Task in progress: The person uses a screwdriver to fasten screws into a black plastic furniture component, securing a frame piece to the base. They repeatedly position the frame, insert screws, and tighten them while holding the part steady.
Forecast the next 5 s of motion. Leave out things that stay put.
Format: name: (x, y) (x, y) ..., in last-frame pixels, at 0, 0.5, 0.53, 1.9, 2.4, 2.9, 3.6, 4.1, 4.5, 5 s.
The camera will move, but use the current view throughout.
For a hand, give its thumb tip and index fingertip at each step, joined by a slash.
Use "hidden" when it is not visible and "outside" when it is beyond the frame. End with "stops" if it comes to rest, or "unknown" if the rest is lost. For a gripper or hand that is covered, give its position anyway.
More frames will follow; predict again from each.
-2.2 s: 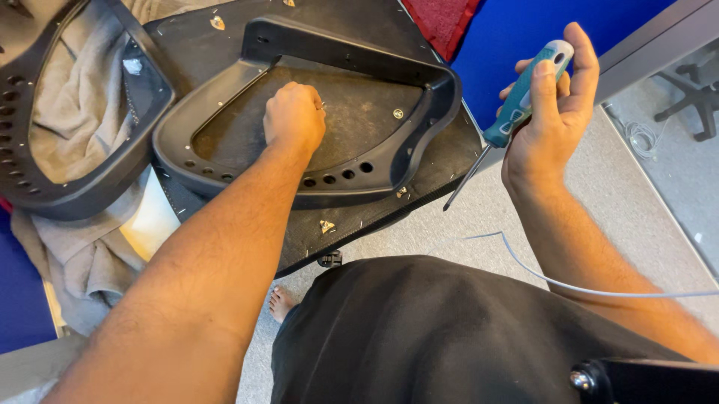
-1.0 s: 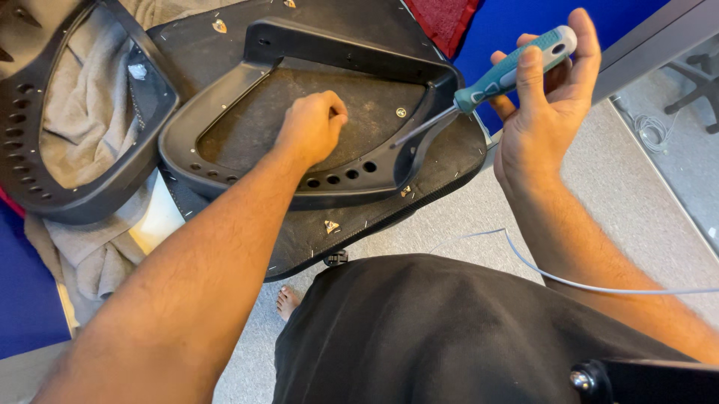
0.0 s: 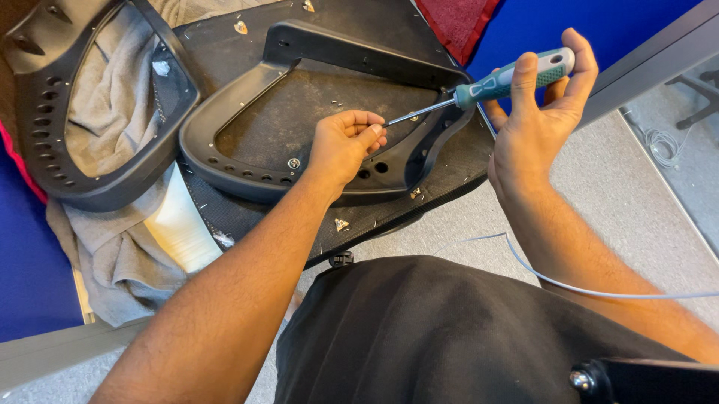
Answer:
teal and grey screwdriver: (481, 90) (479, 90) (478, 89) (451, 115) (451, 121) (445, 115) (420, 102) (417, 98) (415, 96) (410, 101)
small metal screw: (383, 126) (380, 124) (380, 123) (364, 156) (370, 158) stops
left hand: (379, 128)/(383, 124) (378, 127)/(385, 121) (379, 128)/(385, 121) (356, 151)/(359, 146) (364, 158)/(367, 155) (366, 160)/(369, 160) (358, 164)/(369, 159) stops
right hand: (528, 60)/(574, 36) (514, 70)/(576, 38) (514, 72)/(575, 38) (480, 96)/(520, 65) (478, 102)/(516, 76) (464, 102)/(509, 60) (445, 71)/(462, 23) (437, 57)/(448, 20) (452, 50)/(448, 5) (423, 56)/(430, 22)

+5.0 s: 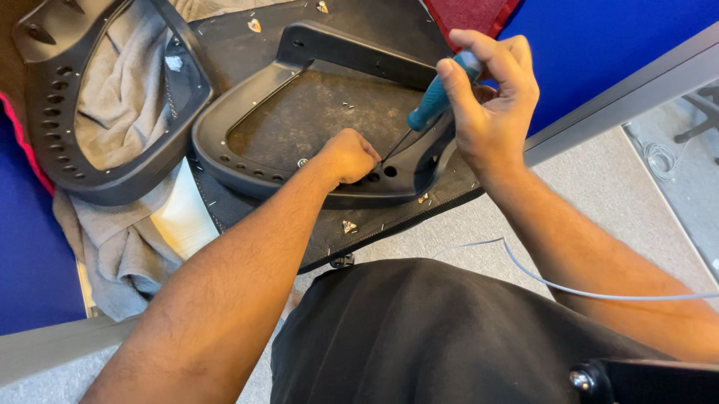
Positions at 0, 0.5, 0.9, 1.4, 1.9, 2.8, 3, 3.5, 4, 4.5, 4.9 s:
teal and grey screwdriver: (428, 109) (436, 105) (433, 106) (419, 107) (426, 117) (422, 109) (423, 104) (424, 111) (416, 109) (515, 72) (571, 114)
left hand: (365, 165)/(379, 164) (364, 165)/(379, 163) (364, 167)/(379, 162) (361, 166)/(380, 164) (365, 165)/(381, 165) (366, 166)/(382, 165) (365, 165)/(381, 164) (367, 167)/(380, 164) (365, 163)/(381, 164) (397, 167)/(379, 167) (425, 214)/(388, 161)
right hand: (444, 65)/(453, 31) (458, 69)/(467, 28) (461, 68)/(464, 25) (434, 62)/(434, 30) (424, 78)/(441, 47) (422, 58)/(433, 45) (445, 64)/(439, 24) (449, 81)/(443, 39) (421, 84)/(426, 34) (565, 35)/(597, 8) (626, 79)/(658, 47)

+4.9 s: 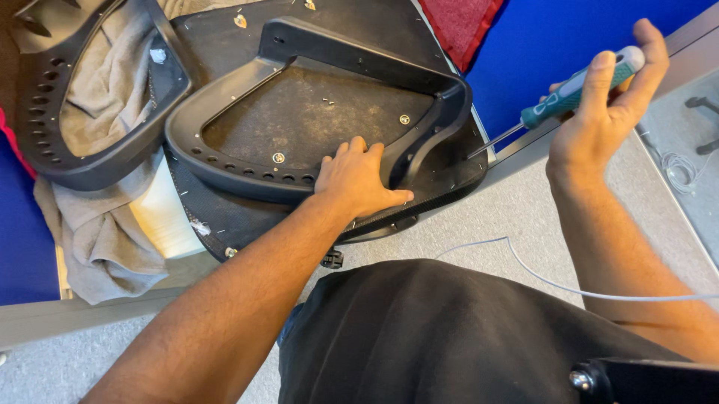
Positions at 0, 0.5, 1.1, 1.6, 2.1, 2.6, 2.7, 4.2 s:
teal and grey screwdriver: (553, 105) (516, 146) (511, 159) (515, 170) (516, 177) (515, 174) (512, 171) (450, 109)
black plastic armrest frame: (359, 61) (397, 85) (388, 69) stops
small metal screw: (330, 103) (330, 103) (310, 91) hidden hidden hidden hidden (395, 153)
left hand: (411, 202)/(377, 152) (354, 227)/(365, 170) (306, 95)/(307, 77) (330, 93)/(328, 92) (397, 153)/(402, 153) (388, 153)/(389, 152) (393, 159)/(392, 154) (392, 159)/(398, 163)
right hand: (604, 70)/(635, 39) (533, 88)/(538, 62) (524, 103)/(523, 79) (538, 114)/(538, 94) (541, 122)/(542, 101) (539, 118)/(540, 98) (538, 114)/(538, 94) (465, 102)/(495, 61)

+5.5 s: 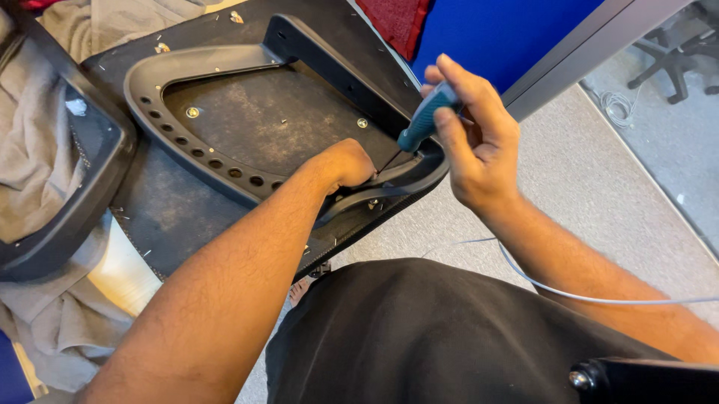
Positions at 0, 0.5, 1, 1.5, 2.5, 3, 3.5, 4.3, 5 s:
teal and grey screwdriver: (417, 130) (420, 124) (392, 131) (405, 137) (416, 131) (429, 124) (444, 118) (409, 137) (407, 132)
right hand: (440, 117)/(443, 71) (423, 97)/(429, 60) (393, 122)/(398, 91) (411, 105)/(412, 83) (434, 108)/(442, 63) (450, 105)/(475, 55) (484, 95)/(482, 93) (431, 127)/(446, 114) (434, 115)/(452, 104)

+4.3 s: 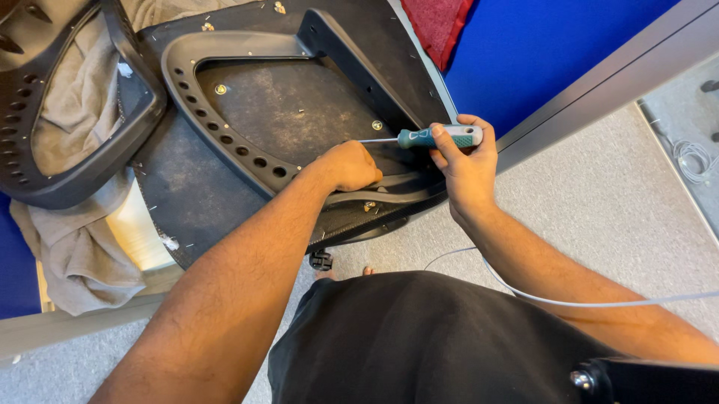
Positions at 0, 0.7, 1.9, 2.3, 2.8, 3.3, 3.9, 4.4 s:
teal and grey screwdriver: (418, 138) (417, 133) (475, 97) (446, 117) (434, 110) (428, 115) (432, 108) (420, 106)
black plastic armrest frame: (371, 88) (358, 69) (349, 67) stops
left hand: (376, 178)/(371, 184) (387, 176)/(377, 179) (384, 165)/(384, 164) (380, 165)/(386, 162) (375, 165)/(384, 164) stops
right hand: (439, 130)/(458, 121) (444, 119)/(466, 112) (490, 82)/(518, 55) (459, 106)/(482, 75) (465, 99)/(491, 43) (467, 98)/(477, 58) (440, 88)/(468, 51) (453, 72)/(447, 44)

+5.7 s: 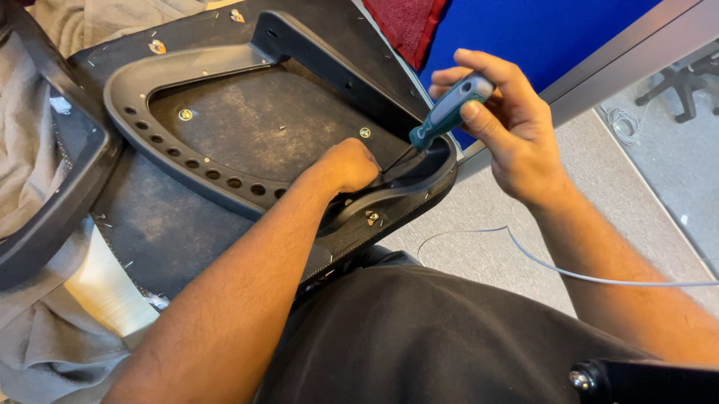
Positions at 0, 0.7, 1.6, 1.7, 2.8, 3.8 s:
teal and grey screwdriver: (433, 126) (427, 128) (444, 133) (486, 114) (512, 128) (523, 119)
left hand: (370, 172)/(377, 172) (371, 171)/(378, 173) (371, 171)/(374, 167) (347, 149)/(344, 137) (289, 126)/(294, 121) (403, 157)/(407, 148)
right hand: (457, 119)/(456, 74) (434, 111)/(454, 54) (458, 126)/(505, 78) (508, 99)/(565, 57) (542, 107)/(591, 78) (546, 98)/(599, 67)

